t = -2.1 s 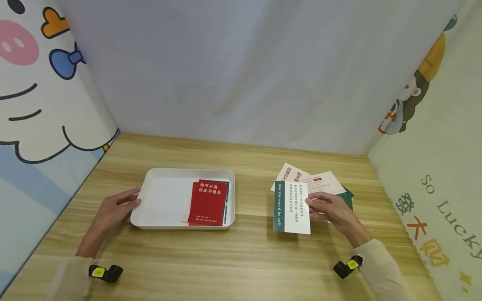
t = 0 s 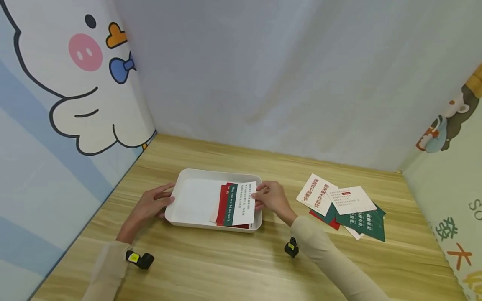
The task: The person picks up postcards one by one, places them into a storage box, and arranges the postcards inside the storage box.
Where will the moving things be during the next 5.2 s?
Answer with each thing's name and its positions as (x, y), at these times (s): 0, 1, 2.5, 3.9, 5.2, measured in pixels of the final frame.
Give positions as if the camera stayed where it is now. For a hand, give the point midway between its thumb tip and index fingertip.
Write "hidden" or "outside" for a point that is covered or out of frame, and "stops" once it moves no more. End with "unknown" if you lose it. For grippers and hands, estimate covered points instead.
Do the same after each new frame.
white postcard with green stripe: (240, 204) (253, 198) stops
green postcard with bold white text: (361, 222) (361, 222) (363, 219) (366, 229) (361, 243)
right hand: (250, 191) (302, 194) (359, 214) (364, 220) (366, 239)

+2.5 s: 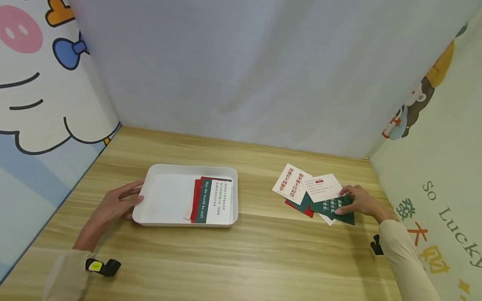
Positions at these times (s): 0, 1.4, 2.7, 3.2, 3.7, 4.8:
green postcard with bold white text: (334, 207) (336, 216) (331, 231) (326, 233) (313, 205) (249, 187)
right hand: (330, 201) (335, 207) (336, 224) (333, 225) (322, 207) (261, 194)

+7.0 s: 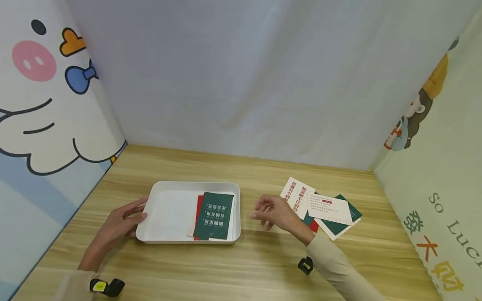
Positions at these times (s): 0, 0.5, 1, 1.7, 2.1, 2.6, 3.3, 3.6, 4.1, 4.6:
pale pink postcard with small red print: (330, 209) (330, 209) (330, 210) (328, 209) (327, 210) (330, 216) (331, 229) (332, 233) (336, 234) (315, 212)
right hand: (250, 210) (287, 204) (313, 200) (315, 205) (314, 206) (316, 206) (325, 209) (328, 214) (334, 214) (318, 200)

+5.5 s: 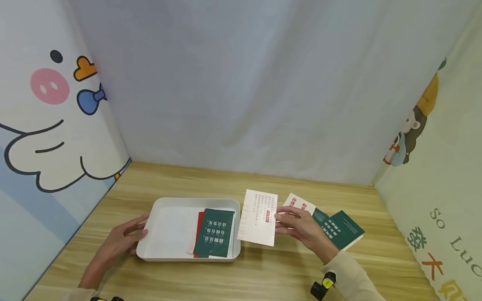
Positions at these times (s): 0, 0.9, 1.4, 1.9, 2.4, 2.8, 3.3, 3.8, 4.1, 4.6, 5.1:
pale pink postcard with small red print: (258, 217) (223, 227) (219, 229) (220, 234) stops
green postcard with three text lines and fine print: (340, 230) (340, 230) (340, 230) (340, 230) (340, 230) (340, 230) (340, 230) (332, 235) (332, 234) (336, 233) (344, 238)
white postcard with large red calligraphy: (351, 244) (351, 244) (351, 244) (351, 244) (351, 244) (351, 244) (351, 244) (351, 244) (351, 244) (326, 251) (323, 245)
right hand: (270, 211) (237, 216) (232, 217) (234, 217) (253, 214) (291, 207) (305, 210) (319, 220) (322, 224) (326, 228) (329, 226)

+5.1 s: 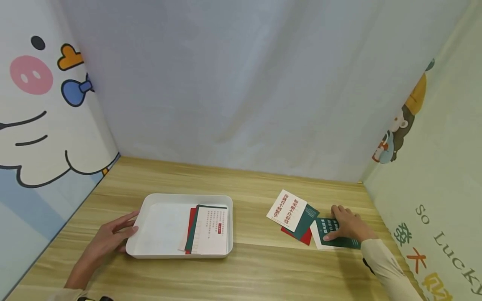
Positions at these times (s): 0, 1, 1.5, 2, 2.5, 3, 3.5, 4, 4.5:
green postcard with three text lines and fine print: (337, 233) (345, 251) (342, 252) (336, 247) (322, 232) (300, 224) (275, 223) (254, 222) (233, 222)
white postcard with large red calligraphy: (319, 241) (339, 238) stops
right hand: (320, 222) (333, 225) (335, 227) (333, 225) (322, 214) (306, 209) (284, 206) (265, 206) (248, 206)

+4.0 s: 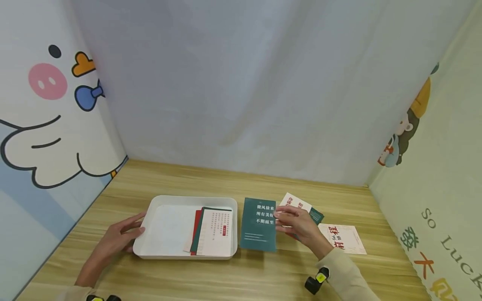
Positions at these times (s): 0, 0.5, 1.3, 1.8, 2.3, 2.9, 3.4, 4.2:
green postcard with three text lines and fine print: (258, 224) (237, 224) (217, 228) (211, 230) stops
cream postcard with two lines of red text: (294, 203) (294, 203) (294, 203) (294, 203) (294, 203) (294, 203) (285, 215) (285, 215)
dark green postcard: (316, 216) (316, 216) (316, 216) (316, 216) (316, 216) (316, 216) (316, 216) (301, 230)
right hand: (269, 208) (252, 208) (231, 210) (236, 209) (244, 210) (264, 207) (279, 214) (279, 215)

